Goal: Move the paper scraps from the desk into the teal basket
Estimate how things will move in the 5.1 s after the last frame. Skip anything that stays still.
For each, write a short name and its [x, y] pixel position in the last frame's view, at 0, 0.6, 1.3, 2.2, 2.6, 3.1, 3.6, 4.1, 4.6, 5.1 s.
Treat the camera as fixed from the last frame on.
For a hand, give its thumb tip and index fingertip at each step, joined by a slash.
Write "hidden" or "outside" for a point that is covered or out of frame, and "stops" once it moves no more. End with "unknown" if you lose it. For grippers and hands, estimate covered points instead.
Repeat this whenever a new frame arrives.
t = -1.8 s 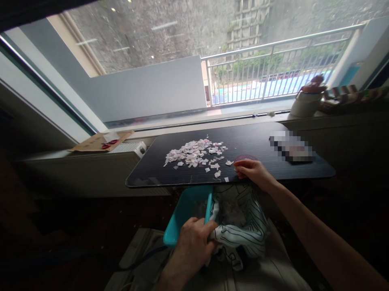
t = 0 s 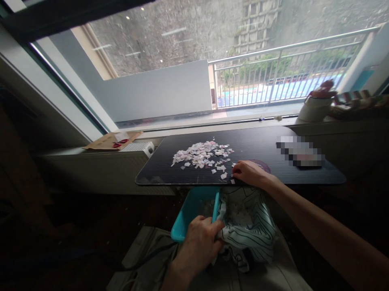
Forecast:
right hand: [234, 174]/[234, 177] [234, 171]/[235, 172] [234, 172]/[233, 174] [234, 171]/[230, 171] [233, 166]/[234, 167] [234, 165]/[233, 163] [233, 164]/[235, 163] [234, 163]/[234, 163] [234, 160]/[233, 160] [239, 160]/[236, 161]

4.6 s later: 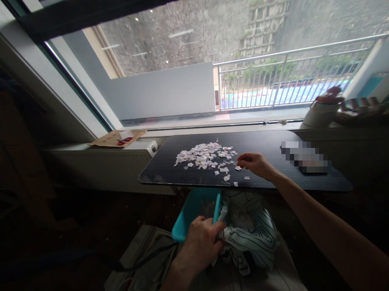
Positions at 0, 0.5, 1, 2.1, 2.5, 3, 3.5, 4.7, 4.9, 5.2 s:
translucent pink protractor: hidden hidden [258, 170] [254, 179] [248, 173] [238, 172] [240, 175] [248, 172] stops
white paper scrap: [227, 178] [227, 178] [227, 178] [227, 178] [227, 178] [227, 178] [235, 181] [237, 179] stops
left hand: [220, 238]/[225, 234] [220, 238]/[225, 234] [225, 239]/[226, 235] [229, 236]/[227, 236] [226, 236]/[224, 238] [224, 235]/[223, 237] [225, 237]/[222, 237] stops
right hand: [238, 163]/[237, 163] [242, 163]/[239, 164] [251, 166]/[253, 159] [261, 179]/[257, 180] [254, 173]/[249, 174] [242, 173]/[237, 173] [245, 175]/[240, 176] [252, 173]/[246, 169] stops

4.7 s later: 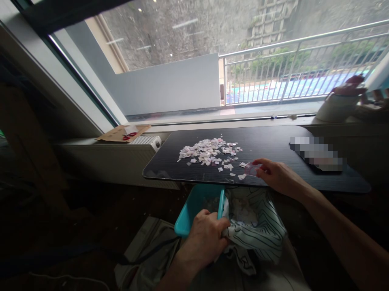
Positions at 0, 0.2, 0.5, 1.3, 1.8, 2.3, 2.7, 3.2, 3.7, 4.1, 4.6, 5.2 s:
translucent pink protractor: [253, 170] [250, 171] [250, 170] [251, 169] [253, 177] [253, 171] [248, 171] [253, 176] [252, 174] [250, 175] [244, 171] [244, 171]
right hand: [257, 170]/[251, 166] [256, 171]/[251, 167] [256, 170]/[251, 167] [256, 169]/[251, 167] [260, 176]/[254, 174] [260, 171]/[254, 169] [254, 171]/[249, 169] [260, 175]/[254, 175] [259, 175]/[253, 173] [257, 176]/[251, 174] [250, 172]/[244, 171] [251, 173]/[247, 171]

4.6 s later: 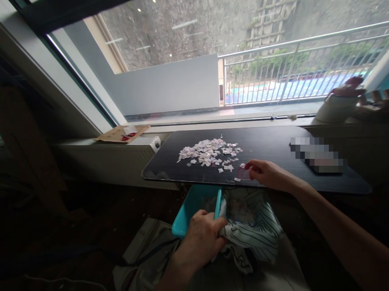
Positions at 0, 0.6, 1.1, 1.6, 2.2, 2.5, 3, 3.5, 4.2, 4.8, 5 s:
teal plastic basket: [198, 208] [199, 207] [201, 206] [206, 205] [204, 201] [199, 204] [204, 202] [213, 202] [219, 201] [225, 203] [225, 203]
white striped bag: [251, 226] [250, 225] [254, 224] [261, 220] [256, 221] [252, 223] [258, 224] [269, 225] [276, 226] [285, 229] [285, 229]
translucent pink protractor: [244, 172] [244, 173] [246, 175] [248, 168] [251, 164] [246, 162] [255, 164] [246, 164] [251, 160] [247, 173] [249, 167]
small clump of paper scraps: [243, 166] [243, 166] [243, 166] [244, 165] [240, 167] [230, 168] stops
left hand: [223, 233]/[224, 233] [224, 232]/[224, 232] [222, 231]/[228, 232] [229, 232]/[234, 227] [228, 225]/[228, 222] [221, 227]/[224, 226] [226, 225]/[229, 224] [239, 231]/[237, 226] [245, 232]/[242, 226] [253, 236]/[249, 231] [253, 235]/[249, 231]
right hand: [250, 173]/[245, 172] [251, 174]/[247, 172] [255, 177]/[250, 176] [256, 170]/[252, 164] [256, 165]/[256, 162] [252, 163]/[251, 159] [262, 165]/[260, 161] [251, 165]/[249, 162] [256, 161]/[253, 158] [256, 172]/[251, 170] [256, 168]/[252, 166]

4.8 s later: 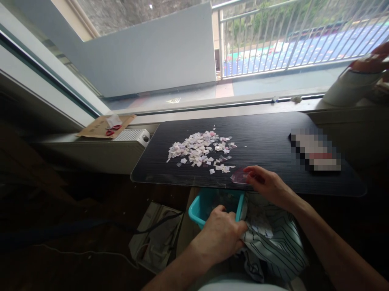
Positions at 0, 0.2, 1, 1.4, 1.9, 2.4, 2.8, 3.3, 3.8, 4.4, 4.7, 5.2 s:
teal plastic basket: [216, 206] [217, 206] [216, 205] [192, 205] [186, 205] stops
white striped bag: [272, 234] [273, 234] [271, 234] [243, 225] [235, 223] [235, 222] [235, 223] [234, 223] [235, 222] [237, 223] [239, 225] [235, 228]
translucent pink protractor: [240, 175] [242, 169] [238, 182] [234, 164] [240, 169] [241, 166] [244, 164] [239, 165] [232, 160] [244, 163] [244, 173] [242, 179]
small clump of paper scraps: [223, 168] [223, 168] [223, 168] [223, 169] [232, 174] [232, 173] [232, 173] [235, 169] [235, 169] [236, 169] [235, 184] hidden
left hand: [242, 240]/[239, 234] [242, 239]/[239, 234] [242, 238]/[238, 231] [213, 231]/[216, 229] [206, 225]/[212, 224] [205, 225]/[212, 223] [206, 225]/[212, 223] [206, 226]/[212, 224] [206, 225]/[212, 224] [205, 228]/[212, 225] [207, 229]/[214, 227] [206, 229]/[211, 228]
right hand: [248, 176]/[244, 171] [249, 172]/[246, 167] [246, 182]/[241, 178] [241, 166]/[238, 161] [246, 169]/[242, 166] [247, 167]/[244, 163] [251, 166]/[248, 162] [245, 166]/[242, 162] [240, 163]/[237, 160] [251, 164]/[248, 160] [251, 174]/[247, 170] [250, 181]/[248, 175]

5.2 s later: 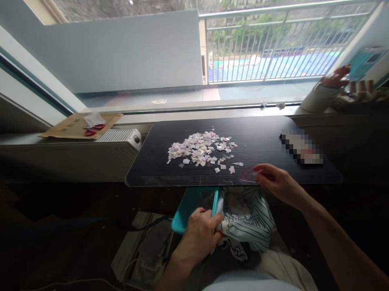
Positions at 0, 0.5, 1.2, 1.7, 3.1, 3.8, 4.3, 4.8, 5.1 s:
white striped bag: [246, 221] [245, 220] [249, 216] [249, 217] [247, 218] [253, 218] [251, 217] stops
translucent pink protractor: [248, 174] [239, 166] [245, 173] [249, 159] [242, 161] [248, 164] [244, 164] [246, 168] [240, 167]
small square paper scrap: [217, 170] [217, 170] [217, 170] [217, 170] [233, 171] [234, 171] [234, 171] [233, 178] [233, 177]
right hand: [257, 175]/[253, 170] [248, 167]/[243, 163] [255, 175]/[249, 171] [257, 161]/[253, 157] [250, 164]/[244, 162] [255, 164]/[251, 161] [250, 164]/[245, 161] [255, 169]/[250, 166] [248, 169]/[243, 166]

